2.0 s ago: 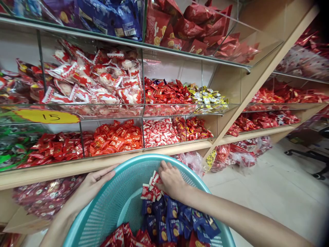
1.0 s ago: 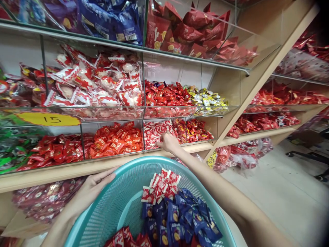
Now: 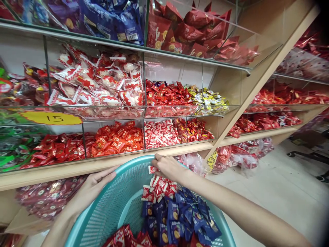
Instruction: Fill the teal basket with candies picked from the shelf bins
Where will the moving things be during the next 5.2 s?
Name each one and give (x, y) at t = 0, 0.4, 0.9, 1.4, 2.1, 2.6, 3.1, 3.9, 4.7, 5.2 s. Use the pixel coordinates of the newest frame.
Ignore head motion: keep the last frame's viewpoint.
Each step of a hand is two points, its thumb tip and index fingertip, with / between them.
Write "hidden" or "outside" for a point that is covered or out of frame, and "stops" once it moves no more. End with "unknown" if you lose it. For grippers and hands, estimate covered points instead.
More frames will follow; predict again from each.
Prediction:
red-and-white wrapped candy: hidden hidden hidden hidden (167, 136) (156, 145) (145, 182) (146, 180) stops
right hand: (156, 173)/(156, 167) (158, 171)/(158, 170) (158, 173)/(159, 172) (158, 152)/(161, 151) (168, 136)/(167, 138) (160, 140)/(160, 143) (145, 179)/(146, 181) (161, 131)/(161, 135) (156, 133)/(159, 127) (157, 134)/(158, 129)

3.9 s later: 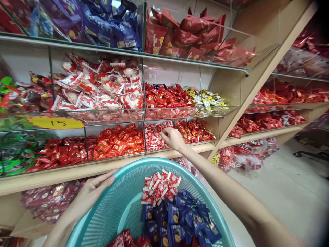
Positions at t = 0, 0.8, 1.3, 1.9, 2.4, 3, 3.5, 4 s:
red-and-white wrapped candy: hidden hidden (159, 135) (150, 161) (143, 194) (145, 197) stops
right hand: (162, 134)/(162, 137) (157, 136)/(160, 130) (158, 136)/(159, 131) (151, 160)/(150, 160) (148, 198)/(146, 198) (147, 191)/(146, 193) (151, 150)/(151, 152) (151, 141)/(157, 139)

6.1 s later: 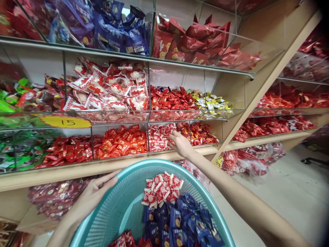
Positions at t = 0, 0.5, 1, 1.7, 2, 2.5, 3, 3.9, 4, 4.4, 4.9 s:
teal plastic basket: (153, 212) (153, 213) (153, 216) (152, 216) (152, 216) (154, 217) (153, 214) (156, 208) (156, 207) (157, 205) (155, 209)
red-and-white wrapped candy: hidden (163, 138) (166, 148) (148, 193) (151, 198) hidden hidden hidden hidden hidden hidden
left hand: (118, 181)/(122, 171) (118, 181)/(122, 170) (118, 181)/(122, 170) (118, 182)/(122, 171) (118, 182)/(122, 171) (120, 178)/(125, 171) (121, 173)/(126, 169) (151, 159)/(143, 163) stops
right hand: (170, 142)/(168, 142) (163, 141)/(163, 142) (166, 151)/(164, 152) (150, 194)/(150, 194) (154, 202)/(155, 201) (156, 205)/(157, 203) (155, 199)/(159, 198) (170, 161)/(169, 162) (170, 155)/(171, 160) (174, 130)/(174, 134) unknown

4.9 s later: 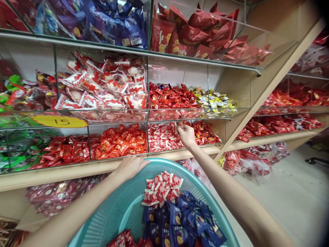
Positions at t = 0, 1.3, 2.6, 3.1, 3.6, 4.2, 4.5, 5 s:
red-and-white wrapped candy: hidden hidden (169, 141) (153, 170) (154, 175) stops

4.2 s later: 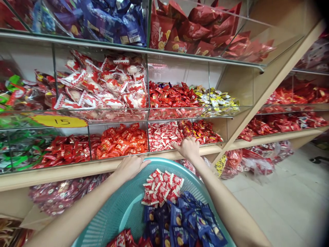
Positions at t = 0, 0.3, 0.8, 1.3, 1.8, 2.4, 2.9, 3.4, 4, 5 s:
red-and-white wrapped candy: hidden hidden (177, 139) (152, 172) (153, 175) stops
red-and-white wrapped candy: hidden hidden hidden hidden hidden hidden hidden hidden (175, 142) (161, 156)
right hand: (172, 142)/(181, 146) (172, 143)/(180, 147) (176, 138)/(178, 144) (151, 170)/(154, 171) (152, 175)/(154, 177) (154, 160)/(160, 165) (171, 142)/(170, 142) (174, 143)/(176, 145) (175, 143)/(174, 144) (167, 151)/(165, 154)

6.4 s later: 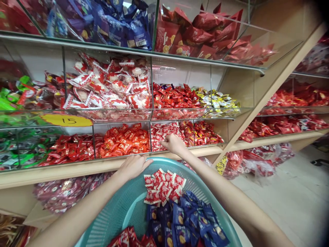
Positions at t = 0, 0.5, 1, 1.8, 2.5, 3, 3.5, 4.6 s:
red-and-white wrapped candy: hidden (160, 144) (163, 145) (168, 179) (167, 185) (168, 185) (168, 185) hidden
red-and-white wrapped candy: hidden hidden hidden hidden hidden hidden (162, 139) (152, 179)
right hand: (159, 142)/(166, 145) (156, 146)/(164, 143) (163, 145)/(170, 146) (170, 192)/(172, 184) (166, 190)/(170, 183) (166, 158)/(169, 158) (164, 140)/(163, 141) (153, 175)/(152, 178)

